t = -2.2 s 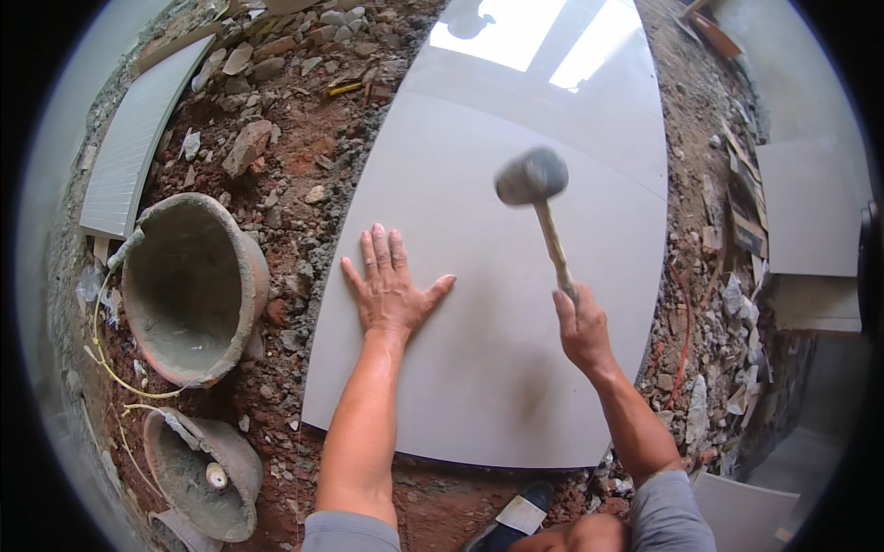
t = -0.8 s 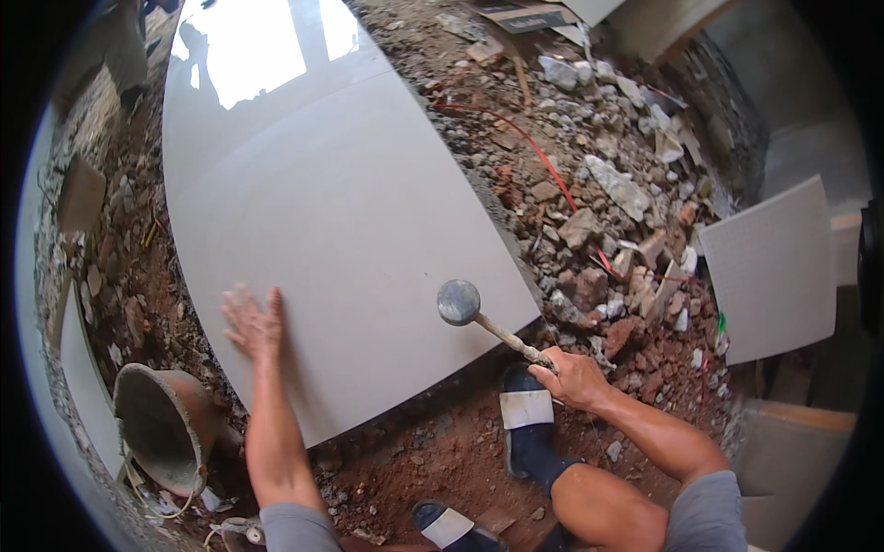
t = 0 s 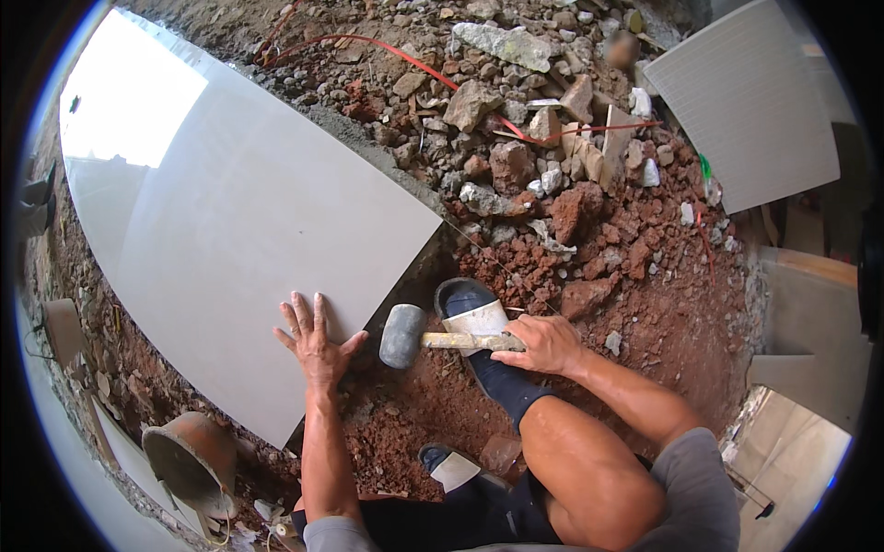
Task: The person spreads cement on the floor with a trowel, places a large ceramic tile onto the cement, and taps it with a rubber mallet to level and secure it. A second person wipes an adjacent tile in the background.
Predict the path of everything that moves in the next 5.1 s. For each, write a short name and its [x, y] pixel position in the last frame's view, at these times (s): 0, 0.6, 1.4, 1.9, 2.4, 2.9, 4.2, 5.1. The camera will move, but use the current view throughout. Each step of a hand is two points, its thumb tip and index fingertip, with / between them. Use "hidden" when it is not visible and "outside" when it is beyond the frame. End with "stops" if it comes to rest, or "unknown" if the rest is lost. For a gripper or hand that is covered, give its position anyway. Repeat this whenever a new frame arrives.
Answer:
rubber mallet with wooden handle: [430, 339] [431, 320] [417, 281] [376, 273] [302, 310] [266, 350] [271, 295] [283, 339]
left hand: [362, 337]/[315, 297] [373, 335]/[325, 295] [382, 328]/[333, 288] [369, 343]/[314, 332] [342, 358]/[310, 350] [344, 361]/[311, 352] [346, 367]/[314, 358] [359, 400]/[324, 387]
right hand: [497, 356]/[516, 333] [492, 341]/[504, 316] [475, 310]/[487, 281] [453, 282]/[461, 259] [369, 307]/[378, 285] [320, 352]/[325, 337] [317, 294]/[316, 265] [193, 121]/[206, 82]

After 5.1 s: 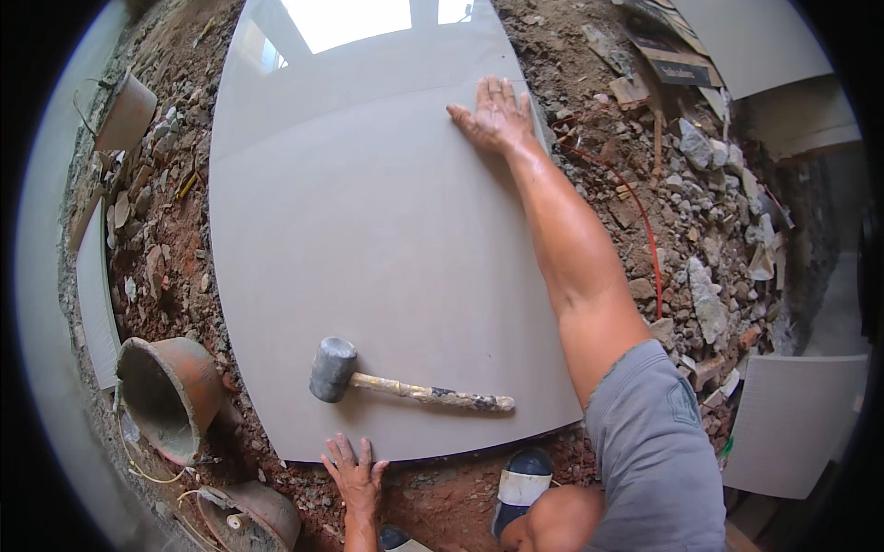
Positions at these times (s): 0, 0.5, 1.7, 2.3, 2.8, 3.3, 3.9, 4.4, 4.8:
rubber mallet with wooden handle: [365, 379] [365, 379] [410, 337] [486, 264] [470, 275] [457, 283] [624, 297] [600, 279] [552, 289]
left hand: [385, 465]/[365, 440] [382, 465]/[363, 440] [399, 408]/[352, 365] unknown
right hand: [448, 108]/[484, 78] [448, 119]/[485, 84] [458, 409]/[463, 386] [486, 350]/[479, 349] [471, 367]/[470, 365] [464, 377]/[461, 375] [613, 363]/[594, 363] [596, 350]/[576, 353] [563, 374]/[552, 373]

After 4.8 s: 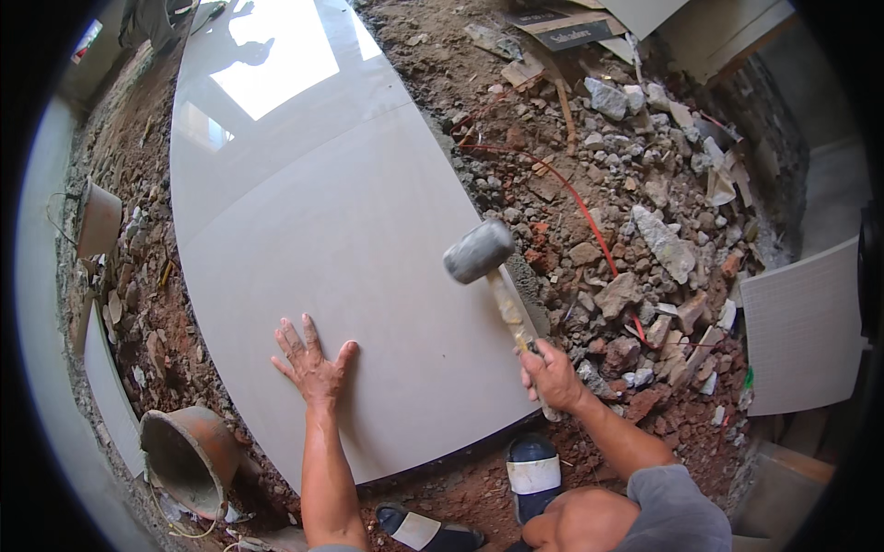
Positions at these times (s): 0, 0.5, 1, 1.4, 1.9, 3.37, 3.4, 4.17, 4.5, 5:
rubber mallet with wooden handle: [496, 280] [408, 336] [433, 320] [426, 338] [422, 347] [501, 189] [510, 173] [493, 148] stops
thin red plastic strap: [580, 204] [580, 204] [580, 204] [580, 204] [563, 180] [531, 161] stops
right hand: [521, 355]/[516, 358] [478, 391]/[481, 365] [480, 376]/[485, 362] [475, 380]/[481, 373] [460, 115]/[463, 110] [504, 244]/[499, 229] [514, 215]/[510, 204] [496, 166]/[500, 158] [494, 167]/[499, 160] [497, 158]/[499, 156]

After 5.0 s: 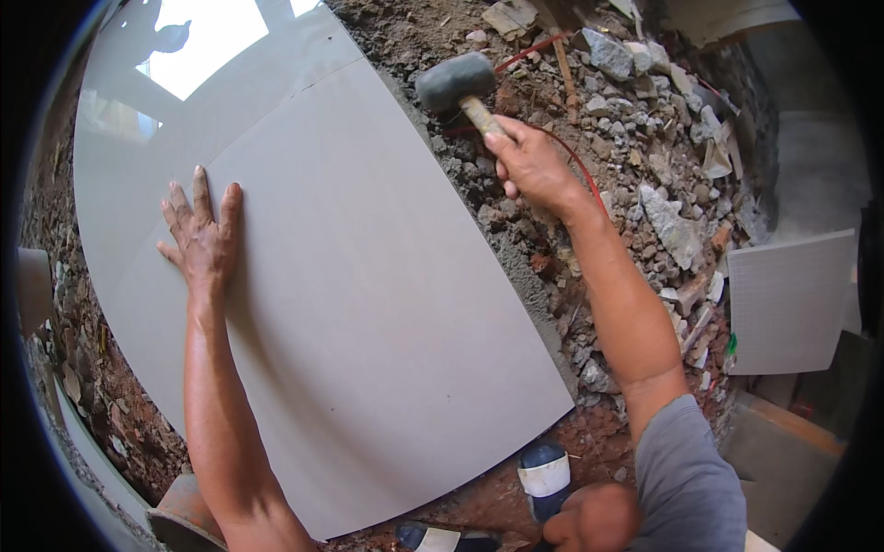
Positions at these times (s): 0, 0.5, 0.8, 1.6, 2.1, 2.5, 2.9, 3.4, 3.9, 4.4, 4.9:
rubber mallet with wooden handle: [474, 109] [470, 111] [519, 91] [669, 62] [591, 73] [599, 68] [566, 91] [728, 289] [601, 379] [416, 360] [392, 358]
right hand: [491, 133]/[487, 127] [485, 141]/[480, 133] [531, 119]/[530, 107] [663, 30]/[648, 43] [589, 46]/[570, 59] [592, 44]/[563, 57] [566, 64]/[538, 78] [702, 288]/[698, 306] [605, 409]/[603, 404] [408, 406]/[407, 405] [379, 401]/[381, 406]

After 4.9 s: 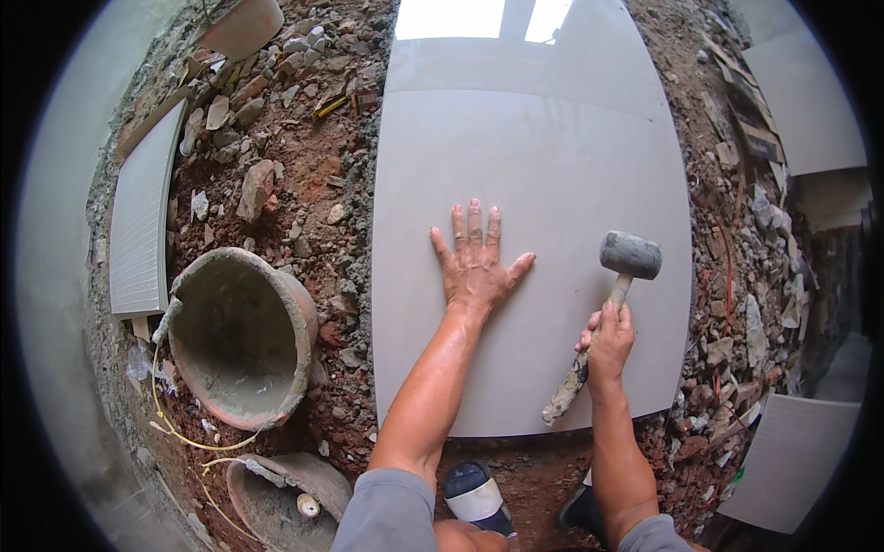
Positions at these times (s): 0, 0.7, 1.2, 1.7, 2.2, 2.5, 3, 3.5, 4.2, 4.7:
rubber mallet with wooden handle: [620, 287] [681, 335] [709, 406] [632, 458] [608, 465] [610, 462] [580, 358] [528, 331] [612, 314] [697, 271]
right hand: [612, 303]/[603, 311] [678, 360]/[676, 369] [707, 430]/[706, 421] [631, 480]/[633, 464] [608, 485]/[605, 469] [615, 485]/[608, 470] [588, 372]/[591, 362] [541, 341]/[545, 336] [624, 358]/[624, 349] [695, 297]/[693, 284]

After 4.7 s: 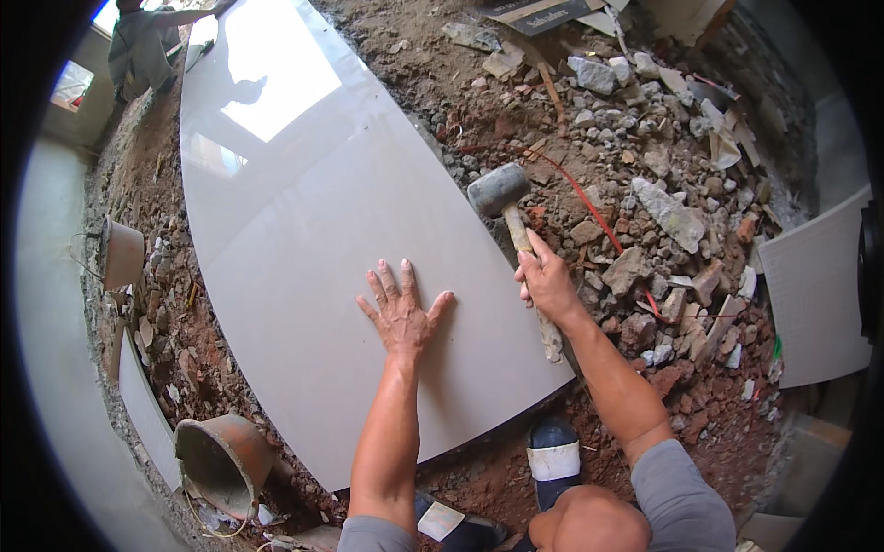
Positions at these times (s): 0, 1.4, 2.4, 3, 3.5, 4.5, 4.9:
rubber mallet with wooden handle: [514, 221] [509, 205] [461, 297] [372, 352] [371, 349] [374, 349] [377, 343]
right hand: [521, 254]/[525, 233] [520, 235]/[514, 218] [497, 338]/[486, 308] [416, 372]/[389, 356] [412, 375]/[384, 357] [411, 377]/[387, 358] [415, 373]/[393, 352]

